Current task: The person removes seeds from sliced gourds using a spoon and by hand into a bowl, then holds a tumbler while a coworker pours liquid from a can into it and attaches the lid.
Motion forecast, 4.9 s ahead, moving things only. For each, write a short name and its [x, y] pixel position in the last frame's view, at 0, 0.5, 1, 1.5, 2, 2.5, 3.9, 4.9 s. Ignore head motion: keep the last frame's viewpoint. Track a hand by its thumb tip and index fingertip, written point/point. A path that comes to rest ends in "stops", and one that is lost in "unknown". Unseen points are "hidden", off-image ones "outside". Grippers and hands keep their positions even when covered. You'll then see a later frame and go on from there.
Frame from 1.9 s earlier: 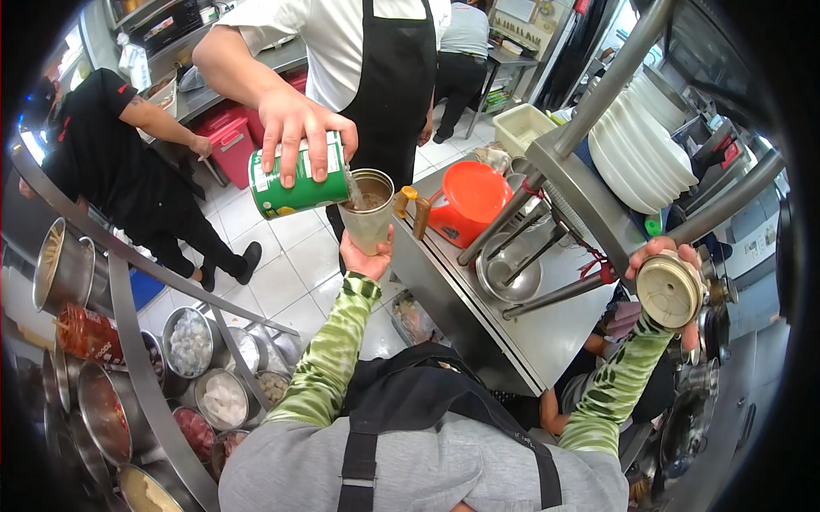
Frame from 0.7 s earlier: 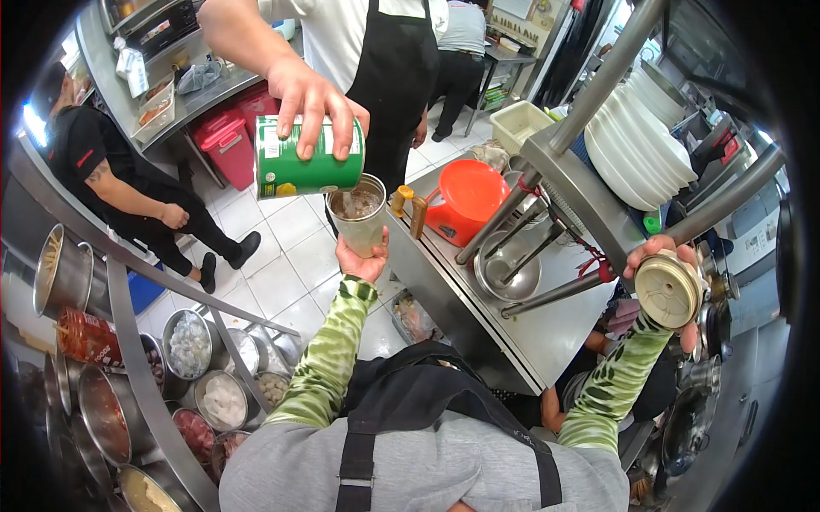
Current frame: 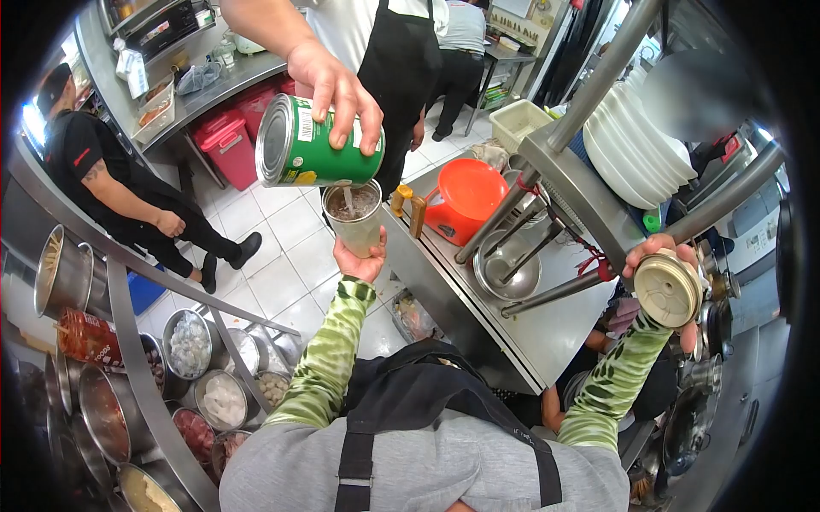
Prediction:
metal tumbler: [355, 218] [356, 218] [356, 221] [359, 222] [364, 222] [368, 222] [430, 476] outside
round beige tumbler lid: [666, 292] [667, 293] [585, 338] [581, 333] [505, 286] [454, 248] [449, 505] outside
left hand: [344, 228]/[362, 217] [343, 229]/[363, 218] [335, 232]/[360, 220] [338, 230]/[362, 219] [341, 228]/[365, 218] [342, 231]/[365, 218] [397, 443]/[416, 432] outside
right hand: [686, 363]/[684, 242] [676, 376]/[692, 251] [598, 414]/[581, 327] [592, 410]/[577, 313] [495, 341]/[490, 242] [443, 288]/[443, 204] [468, 505]/outside outside

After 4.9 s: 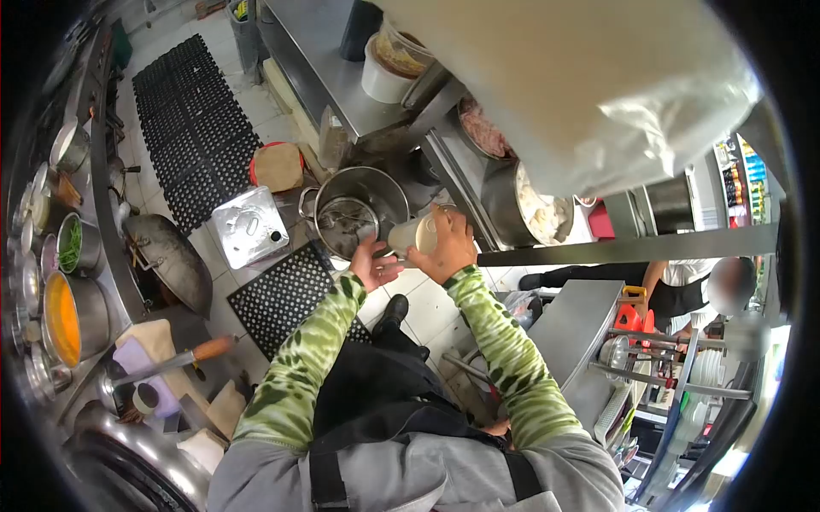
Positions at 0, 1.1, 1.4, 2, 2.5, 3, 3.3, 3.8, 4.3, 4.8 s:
left hand: [374, 233]/[388, 247] [312, 338]/[310, 334] [422, 311]/[416, 299] [555, 259]/[551, 254] [589, 212]/[586, 212] [629, 246]/[628, 248] [618, 215]/[615, 212] [648, 292]/[645, 296] [635, 278]/[631, 279] [679, 394]/[677, 396]
right hand: [415, 252]/[436, 206] [398, 173]/[411, 160] [449, 287]/[451, 263] [634, 287]/[627, 283] [655, 252]/[647, 255] [654, 251]/[648, 255] [648, 259]/[642, 264] [620, 258]/[612, 263] [622, 268]/[615, 269] [659, 324]/[655, 325]

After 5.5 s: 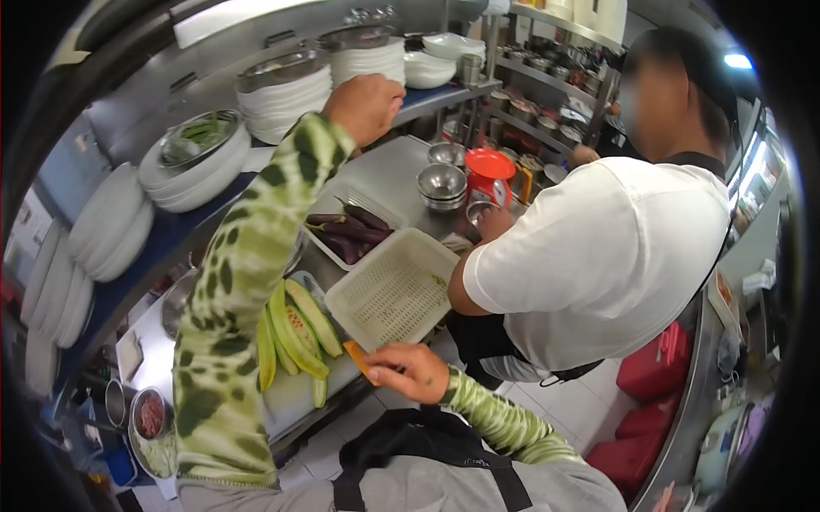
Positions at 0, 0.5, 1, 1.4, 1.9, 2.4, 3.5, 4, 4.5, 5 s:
small white dish: hidden hidden hidden [469, 170] [427, 202] [423, 200] [427, 214] stops
metal spoon: hidden hidden hidden hidden hidden hidden [270, 392] [270, 392] [248, 373] hidden
short hollowed gourd half: hidden hidden hidden hidden hidden hidden [234, 324] [233, 357] stops
white perforated plastic basket: [395, 292] [395, 292] [395, 292] [411, 285] [412, 280] [412, 280] [400, 296] [393, 294] stops
stack of small steel bowls: [442, 186] [442, 186] [442, 186] [442, 185] [442, 184] [419, 172] stops
left hand: [398, 101]/[397, 99] [432, 59]/[425, 56] [454, 46]/[447, 39] [452, 186]/[452, 177] [415, 217]/[414, 212] [410, 211]/[412, 206] [251, 338]/[246, 327] [302, 351]/[283, 334] [236, 383]/[227, 371] [280, 349]/[276, 334]
right hand: [375, 375]/[367, 362] [461, 356]/[456, 351] [447, 312]/[446, 307] [461, 271]/[465, 261] [449, 189]/[455, 204] [457, 184]/[463, 186] [459, 261]/[467, 248] [319, 379]/[317, 373] [259, 400]/[261, 397] [280, 408]/[280, 403]

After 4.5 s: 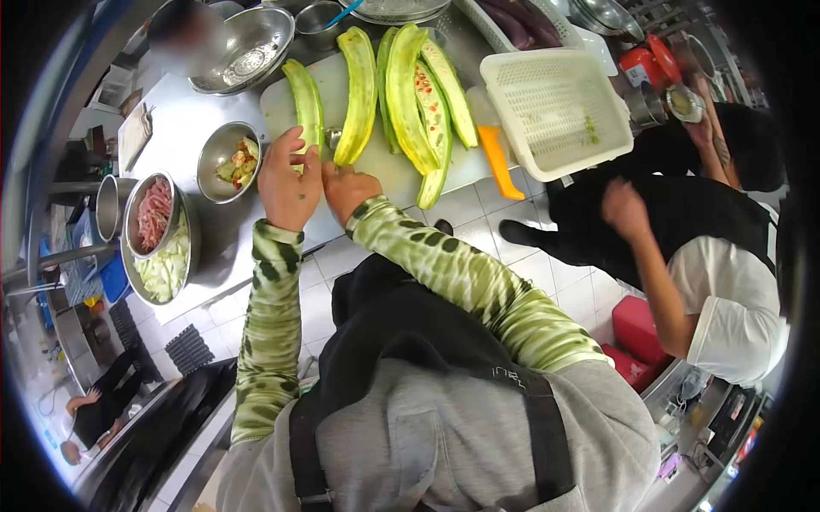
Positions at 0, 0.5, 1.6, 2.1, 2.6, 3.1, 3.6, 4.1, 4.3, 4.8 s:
metal spoon: [333, 138] hidden hidden [430, 78] [279, 132] hidden hidden hidden hidden hidden
gourd half with red seeds: [433, 122] [433, 122] [430, 124] [396, 161] [246, 131] [286, 152] [282, 149] [220, 123] [220, 116] [226, 93]
short hollowed gourd half: [305, 105] [305, 105] [305, 105] [305, 105] [297, 103] [319, 85] stops
left hand: [314, 152]/[301, 131] [394, 113]/[394, 90] [451, 180]/[428, 152] [382, 244]/[378, 215] [258, 197]/[255, 178] [284, 210]/[284, 181] [278, 215]/[273, 181] [214, 181]/[200, 150] [207, 171]/[198, 145] [183, 143]/[191, 126]
right hand: [332, 182]/[336, 178] [361, 198]/[360, 190] [503, 141]/[491, 131] [447, 94]/[442, 90] [301, 120]/[291, 119] [303, 120]/[305, 119] [303, 159]/[303, 151] [240, 147]/[227, 136] [226, 160]/[218, 148] [200, 182]/[198, 167]

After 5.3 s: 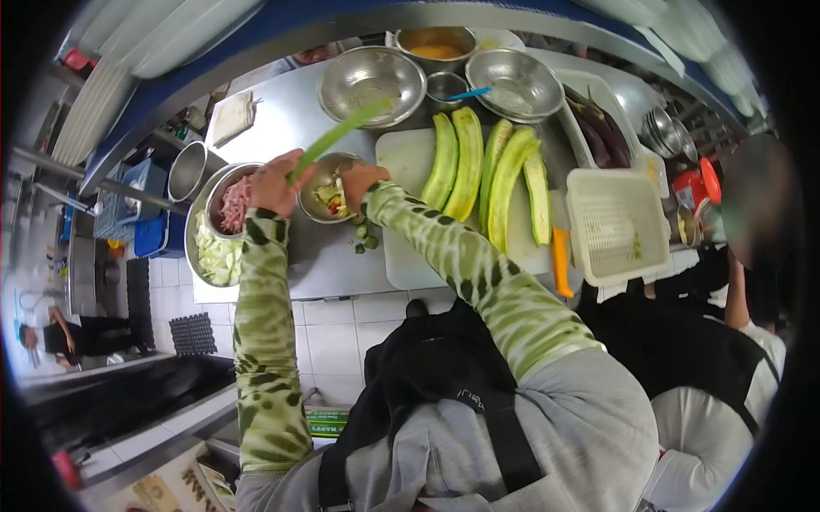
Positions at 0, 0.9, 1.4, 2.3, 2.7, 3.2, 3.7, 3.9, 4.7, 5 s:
metal spoon: hidden [465, 182] [452, 228] [437, 184] [430, 164] [324, 158] [326, 160] [361, 166] [489, 200] [584, 227]
gourd half with red seeds: [336, 136] [402, 187] [404, 175] [319, 126] [391, 149] [343, 115] [332, 104] [318, 108] [444, 143] [484, 156]
left hand: [289, 157]/[296, 152] [376, 231]/[390, 208] [371, 205]/[379, 200] [289, 150]/[280, 125] [364, 194]/[364, 171] [303, 134]/[313, 127] [296, 122]/[307, 114] [282, 128]/[294, 118] [434, 197]/[440, 178] [522, 149]/[525, 137]
right hand: [350, 183]/[352, 171] [413, 190]/[416, 186] [385, 236]/[389, 228] [316, 165]/[323, 147] [418, 171]/[421, 175] [337, 160]/[340, 151] [340, 170]/[337, 168] [345, 166]/[348, 160] [490, 208]/[488, 223] [586, 235]/[578, 243]

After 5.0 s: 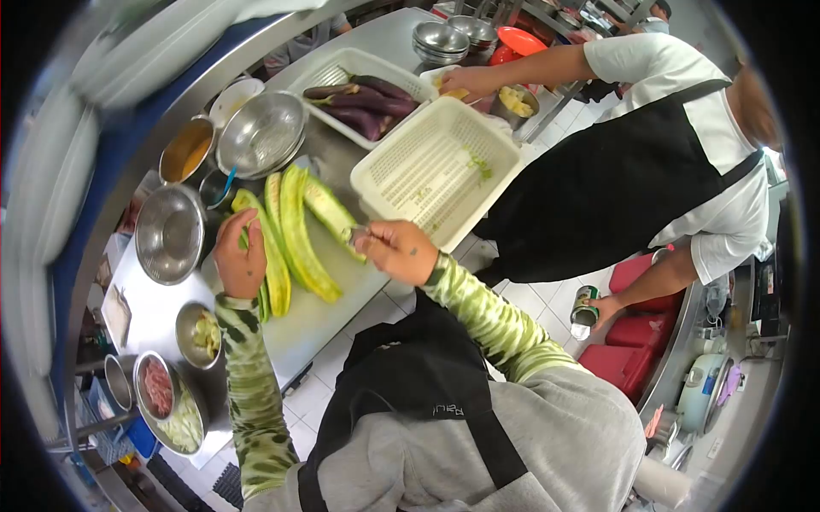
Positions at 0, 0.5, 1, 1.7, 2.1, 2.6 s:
metal spoon: [359, 237] [489, 192] [547, 223] [547, 215] [512, 102] [481, 91]
gourd half with red seeds: [251, 243] [255, 222] stops
left hand: [254, 226]/[252, 213] [366, 139]/[364, 135] [430, 80]/[425, 79] [449, 103]/[457, 103] [459, 110]/[461, 103] [462, 66]/[462, 68]
right hand: [364, 244]/[367, 254] [494, 195]/[492, 207] [543, 226]/[550, 232] [544, 218]/[545, 227] [508, 106]/[509, 114] [481, 96]/[477, 99]

